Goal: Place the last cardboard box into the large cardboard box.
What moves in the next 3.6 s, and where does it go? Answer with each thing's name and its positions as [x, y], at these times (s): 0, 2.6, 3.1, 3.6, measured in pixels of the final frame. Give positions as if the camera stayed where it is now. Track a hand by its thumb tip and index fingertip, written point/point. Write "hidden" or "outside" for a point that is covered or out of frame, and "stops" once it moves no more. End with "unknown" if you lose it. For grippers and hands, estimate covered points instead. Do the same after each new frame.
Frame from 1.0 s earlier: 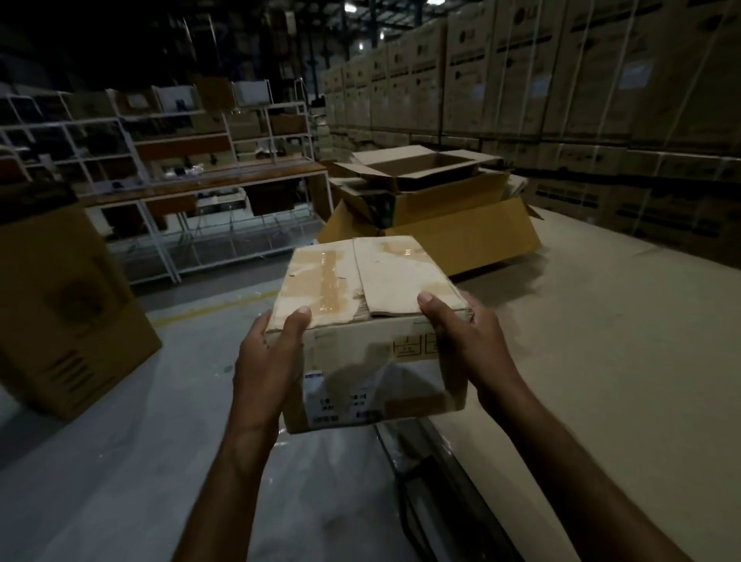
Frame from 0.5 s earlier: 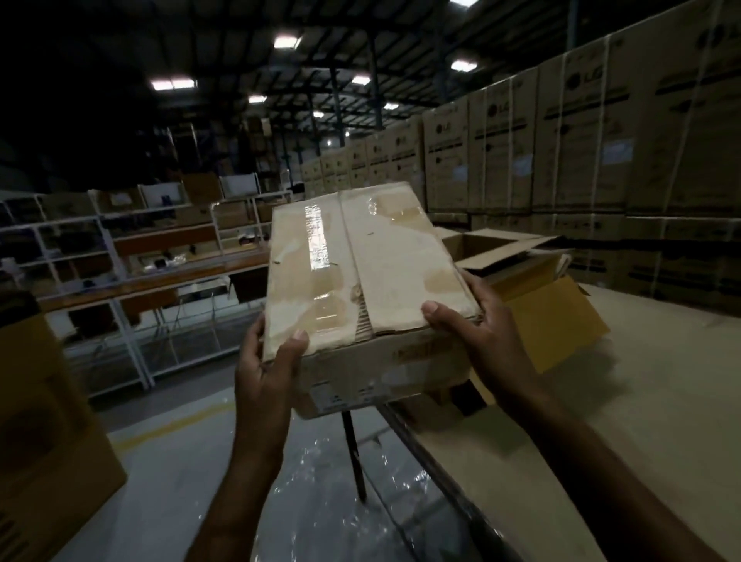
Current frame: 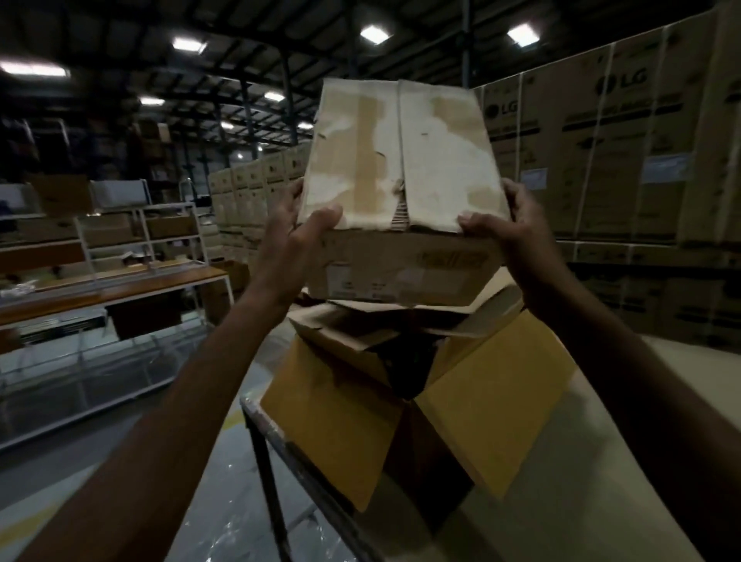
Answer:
small taped cardboard box: [403, 197] hidden hidden [405, 322]

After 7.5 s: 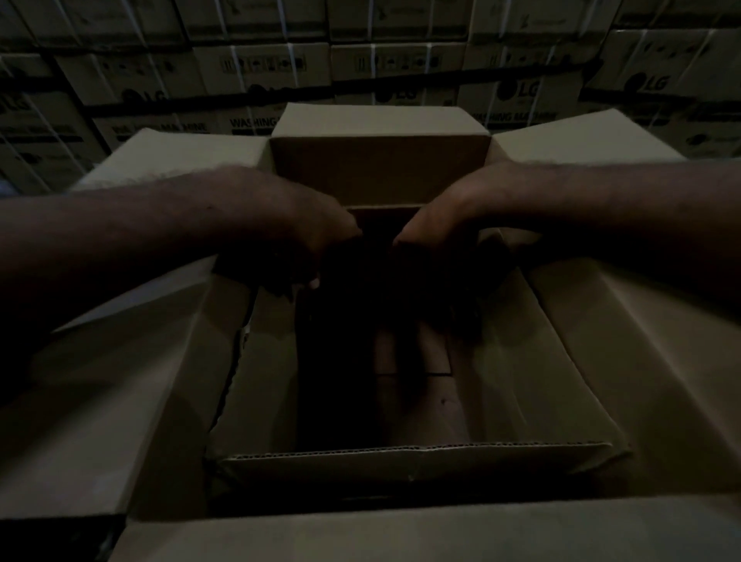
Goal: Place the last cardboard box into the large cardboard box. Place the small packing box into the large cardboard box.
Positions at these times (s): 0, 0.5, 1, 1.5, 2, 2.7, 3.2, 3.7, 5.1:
small taped cardboard box: hidden hidden [389, 333] [486, 338] [486, 338] hidden hidden hidden hidden

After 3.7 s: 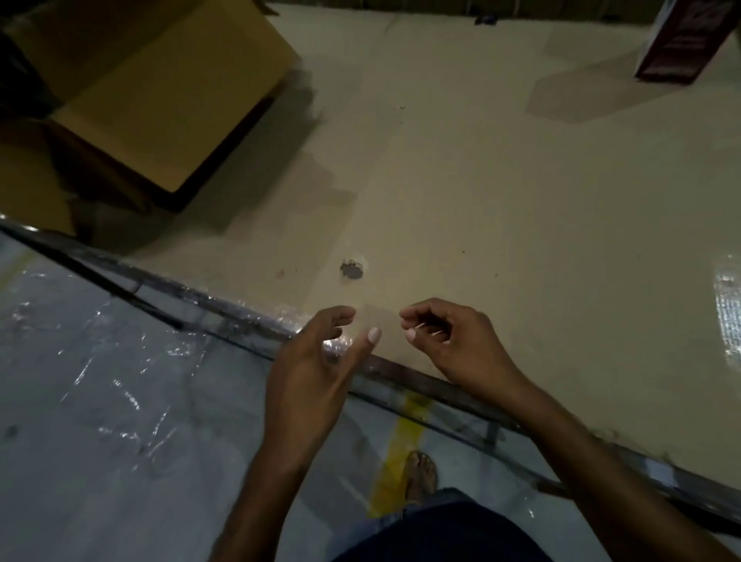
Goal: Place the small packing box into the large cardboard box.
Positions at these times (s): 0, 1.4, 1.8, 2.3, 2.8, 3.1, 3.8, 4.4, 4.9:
white and maroon Bombay container box: [685, 37] [685, 37] [685, 37] [685, 37] [685, 1] outside [667, 81] [626, 249] [662, 504]
left hand: [373, 335]/[358, 316] outside outside outside outside outside outside outside outside
right hand: [414, 339]/[405, 323] outside outside outside outside outside outside outside outside

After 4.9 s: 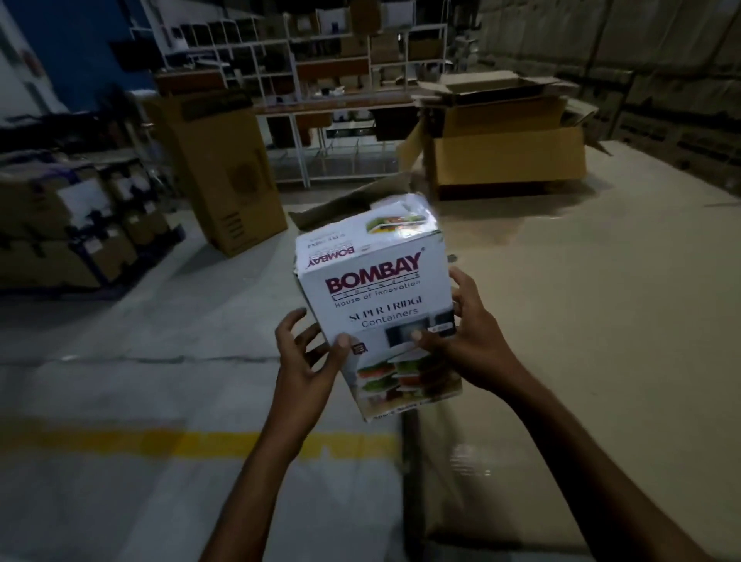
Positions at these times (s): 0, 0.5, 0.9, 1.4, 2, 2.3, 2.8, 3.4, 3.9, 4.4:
white and maroon Bombay container box: [376, 304] [311, 285] [306, 245] [302, 180] [335, 125] [354, 80] [373, 12] [441, 33] [486, 81] [503, 110]
left hand: [347, 339]/[316, 310] [223, 250]/[252, 265] [245, 204]/[273, 227] [255, 160]/[264, 165] [310, 120]/[307, 113] [334, 82]/[332, 76] [354, 15]/[355, 10] [419, 16]/[427, 20] [466, 56]/[463, 68] [480, 89]/[481, 95]
right hand: [410, 334]/[437, 273] [324, 244]/[337, 258] [307, 205]/[327, 217] [284, 160]/[319, 159] [321, 117]/[342, 97] [346, 75]/[364, 53] [375, 7]/outside [429, 17]/[445, 1] [476, 62]/[487, 63] [485, 86]/[498, 86]

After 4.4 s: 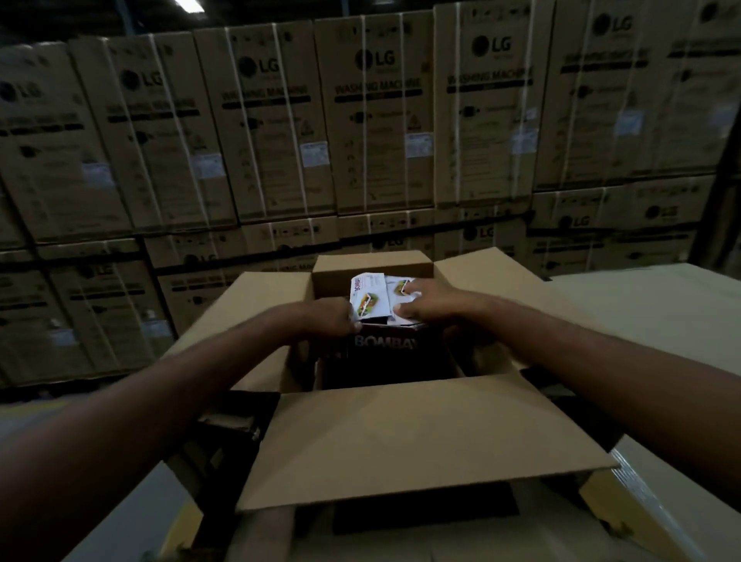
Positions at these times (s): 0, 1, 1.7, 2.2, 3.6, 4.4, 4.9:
white and maroon Bombay container box: [386, 330] [384, 338] [374, 336] [358, 336] [390, 342] [377, 341] [383, 338]
left hand: [357, 324]/[347, 335] [381, 311]/[359, 289] [371, 311]/[356, 292] [311, 279]/[312, 269] [373, 302]/[367, 332] [346, 363]/[367, 349] [370, 344]/[364, 305]
right hand: [393, 309]/[401, 295] [407, 304]/[399, 294] [401, 306]/[395, 303] [342, 302]/[347, 305] [405, 316]/[389, 313] [397, 298]/[377, 284] [402, 319]/[406, 293]

